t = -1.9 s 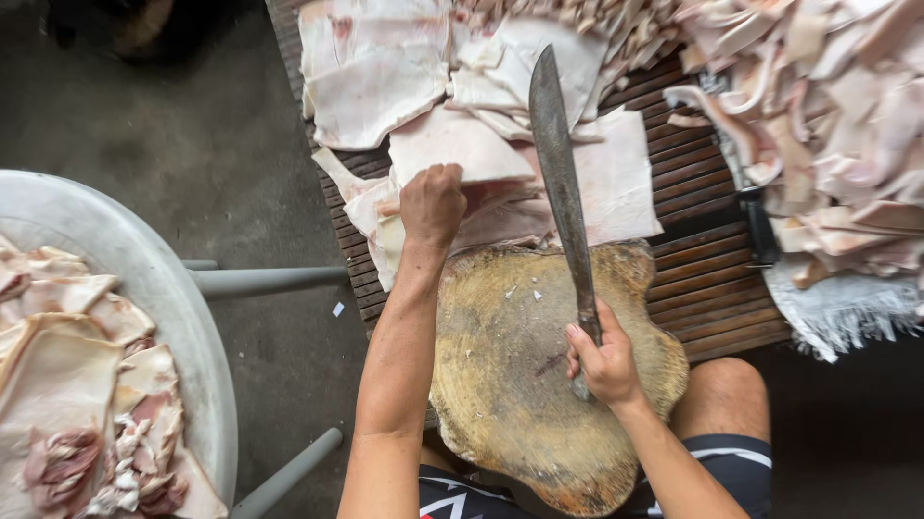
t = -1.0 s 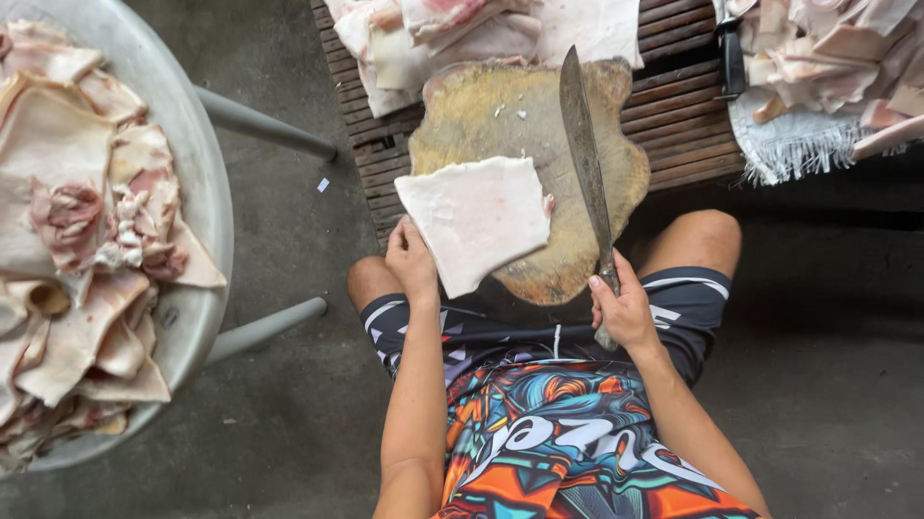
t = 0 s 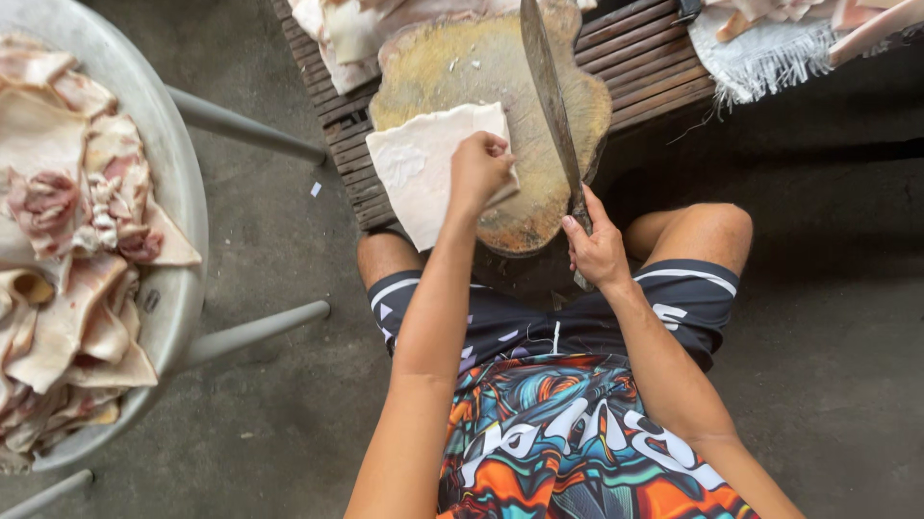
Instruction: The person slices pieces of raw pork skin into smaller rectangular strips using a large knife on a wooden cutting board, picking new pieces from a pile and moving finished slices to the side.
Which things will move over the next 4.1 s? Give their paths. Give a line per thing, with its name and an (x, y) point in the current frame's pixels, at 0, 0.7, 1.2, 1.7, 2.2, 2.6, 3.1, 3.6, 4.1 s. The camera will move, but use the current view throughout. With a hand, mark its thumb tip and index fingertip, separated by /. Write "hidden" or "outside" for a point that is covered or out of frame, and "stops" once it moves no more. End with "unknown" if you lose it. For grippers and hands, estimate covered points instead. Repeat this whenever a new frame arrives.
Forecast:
large knife: (557, 123) (508, 185) (491, 174) (527, 144) (477, 174) (477, 154) (533, 160) (509, 145) (540, 119)
square white pork skin piece: (433, 170) (429, 170) (457, 161) (471, 162) (447, 177) (447, 177) (455, 172) (474, 185) (472, 180)
left hand: (513, 153)/(504, 148) (485, 160)/(484, 164) (481, 169)/(486, 160) (495, 178)/(484, 156) (350, 198)/(345, 196) (389, 185)/(367, 181) (424, 163)/(400, 158) (438, 191)/(434, 174) (431, 190)/(429, 174)
right hand: (564, 220)/(575, 181) (552, 292)/(560, 248) (535, 278)/(541, 235) (551, 246)/(561, 191) (513, 270)/(515, 219) (521, 254)/(525, 205) (562, 257)/(571, 215) (552, 250)/(551, 209) (572, 254)/(587, 219)

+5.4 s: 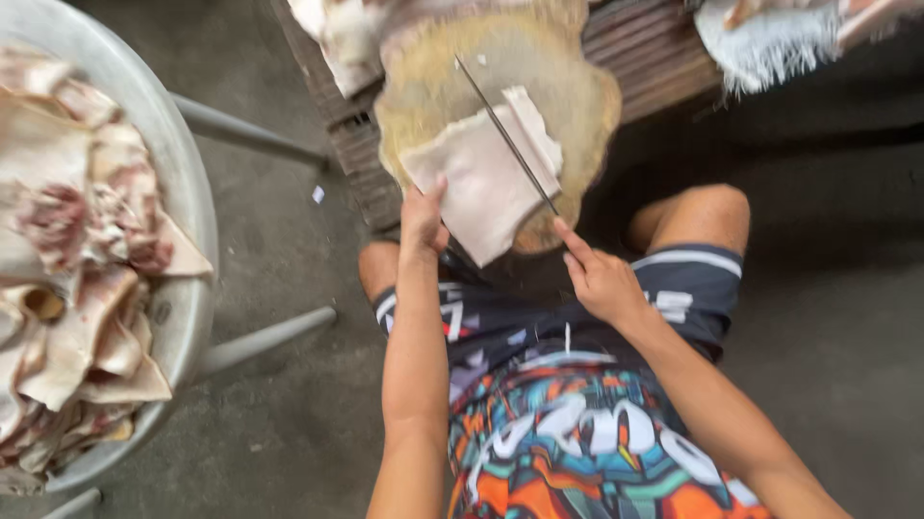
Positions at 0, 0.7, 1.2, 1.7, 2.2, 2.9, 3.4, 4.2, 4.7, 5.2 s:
large knife: (513, 147) (492, 141) (494, 150) (525, 155) (519, 144) (522, 121) (511, 114) (527, 143) (547, 134) (506, 158)
square white pork skin piece: (476, 180) (474, 179) (476, 182) (470, 182) (477, 199) (475, 175) (478, 172) (467, 171) (489, 164) (463, 172)
left hand: (444, 177)/(441, 160) (432, 166)/(428, 150) (436, 173)/(432, 159) (441, 147)/(439, 127) (433, 217)/(418, 211) (434, 181)/(430, 173) (437, 183)/(430, 168) (440, 170)/(431, 156) (459, 170)/(455, 159) (448, 173)/(443, 157)
right hand: (566, 253)/(558, 213) (542, 251)/(537, 206) (547, 261)/(539, 219) (571, 241)/(569, 198) (582, 290)/(595, 243) (570, 233)/(570, 189) (586, 259)/(584, 206) (575, 238)/(574, 193) (601, 286)/(618, 237) (569, 261)/(568, 215)

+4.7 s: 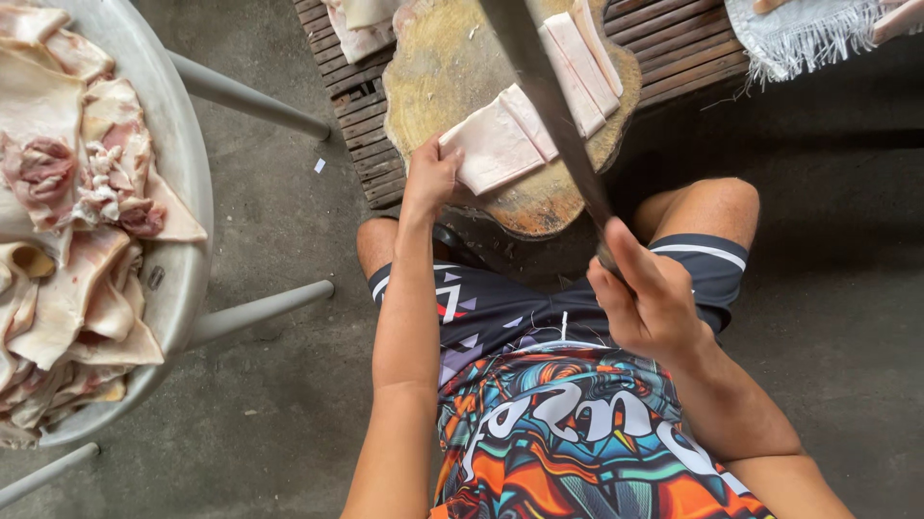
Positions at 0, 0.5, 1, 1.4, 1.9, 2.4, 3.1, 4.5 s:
large knife: (556, 115) (513, 139) (503, 113) (488, 143) (459, 132) (617, 86) (681, 73) (552, 128)
square white pork skin piece: (495, 144) (469, 151) (488, 159) (488, 158) (476, 164) hidden hidden hidden
bunch of white pork skin strips: (580, 72) (580, 72) (580, 72) (580, 72) (580, 72) (540, 83) (580, 59) outside
left hand: (464, 149)/(462, 137) (453, 151)/(449, 134) (461, 163)/(462, 166) (463, 162)/(458, 160) (442, 183)/(444, 172) (518, 124)/(502, 80) (555, 136)/(546, 79) (492, 125)/(486, 106)
right hand: (599, 275)/(620, 226) (570, 248)/(572, 201) (572, 262)/(575, 209) (545, 254)/(539, 209) (531, 266)/(529, 227) (616, 217)/(644, 163) (645, 198)/(685, 153) (595, 236)/(600, 192)

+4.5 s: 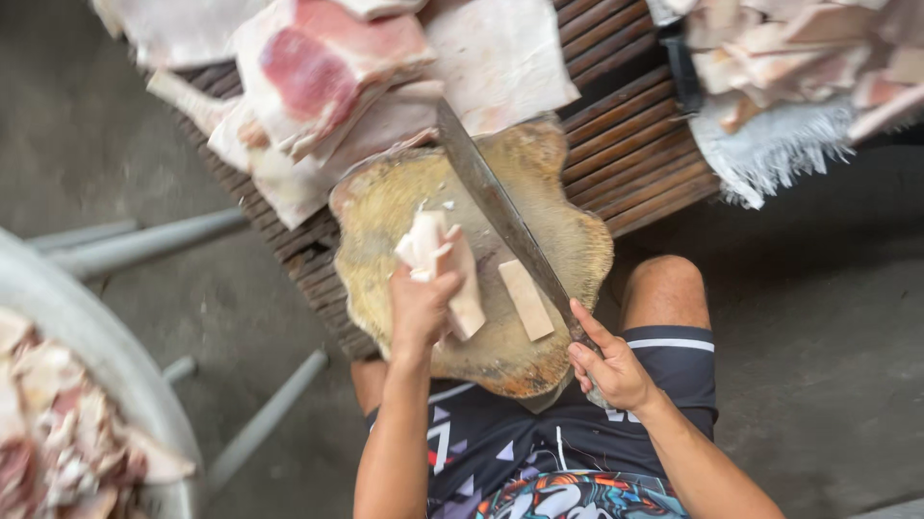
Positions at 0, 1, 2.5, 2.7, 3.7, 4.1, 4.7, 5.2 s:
large knife: (517, 238) (667, 147) outside outside (628, 46) outside (649, 38) (619, 103)
bunch of white pork skin strips: (445, 267) (585, 159) hidden hidden hidden hidden hidden hidden
stack of pale pork skin sheets: hidden hidden outside outside (426, 188) stops
tan stamped pork skin sheets: hidden hidden hidden hidden outside (452, 14) outside (380, 81)
left hand: (455, 274)/(444, 244) (613, 182)/(571, 164) outside outside (400, 84)/(343, 73) outside outside (408, 144)/(405, 92)
right hand: (578, 357)/(576, 307) (759, 347)/(779, 273) (638, 177)/(652, 91) (641, 164)/(663, 75) (661, 260)/(689, 177) (689, 219)/(722, 130) (663, 250)/(697, 171) (611, 298)/(643, 234)

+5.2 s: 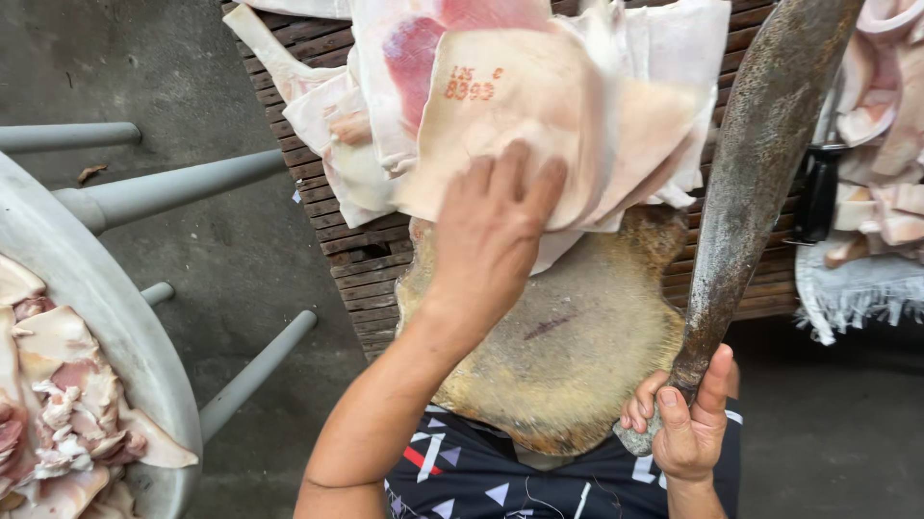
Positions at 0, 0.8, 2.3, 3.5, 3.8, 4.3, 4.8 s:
large knife: (748, 209) (711, 291) (551, 362) (604, 370) (533, 360) (580, 431) (579, 341)
pink-patched pork skin piece: hidden (518, 348) (499, 341) stops
left hand: (534, 206)/(558, 157) (500, 376)/(498, 350) (458, 363)/(447, 345) (476, 359)/(457, 333) (470, 362)/(453, 334) (469, 362)/(450, 330) (482, 351)/(470, 326)
right hand: (668, 397)/(726, 352) (665, 432)/(710, 387) (585, 469)/(596, 448) (611, 460)/(629, 435) (567, 447)/(572, 418) (597, 512)/outside (601, 444)/(612, 413)

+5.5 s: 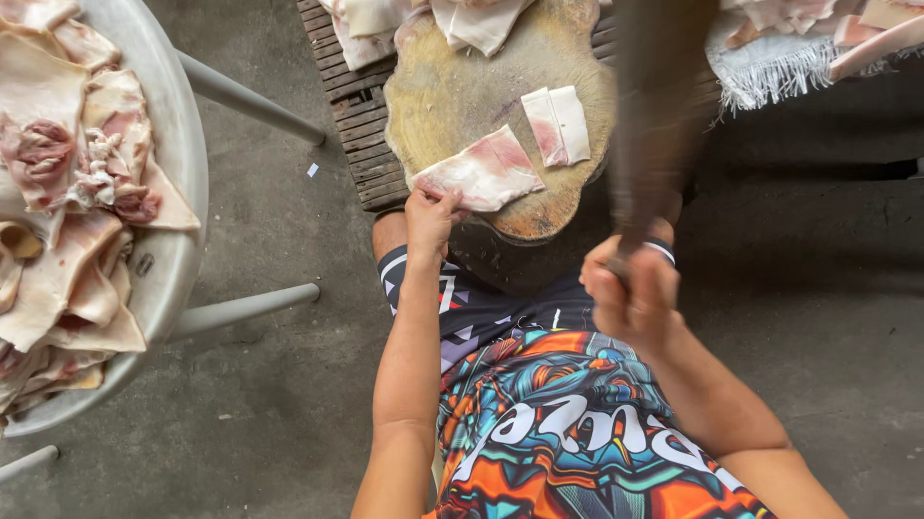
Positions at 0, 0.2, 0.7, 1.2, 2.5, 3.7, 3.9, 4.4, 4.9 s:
large knife: (653, 130) (499, 148) (529, 143) (519, 134) (636, 146) (506, 136) (616, 147) (519, 136) (683, 98)
pink-patched pork skin piece: (482, 173) (479, 174) (490, 149) (470, 175) (506, 171) (501, 173) (500, 174) (506, 153) (564, 95)
left hand: (458, 188)/(453, 179) (458, 189)/(450, 181) (452, 158)/(453, 125) (443, 196)/(439, 177) (481, 191)/(480, 191) (471, 195)/(472, 194) (470, 200)/(471, 195) (503, 169)/(479, 164) (617, 103)/(531, 76)
right hand: (590, 265)/(625, 237) (549, 264)/(547, 219) (567, 248)/(573, 202) (558, 272)/(566, 231) (617, 286)/(657, 244) (573, 277)/(578, 226) (580, 286)/(597, 254) (563, 243)/(578, 190) (632, 217)/(658, 178)

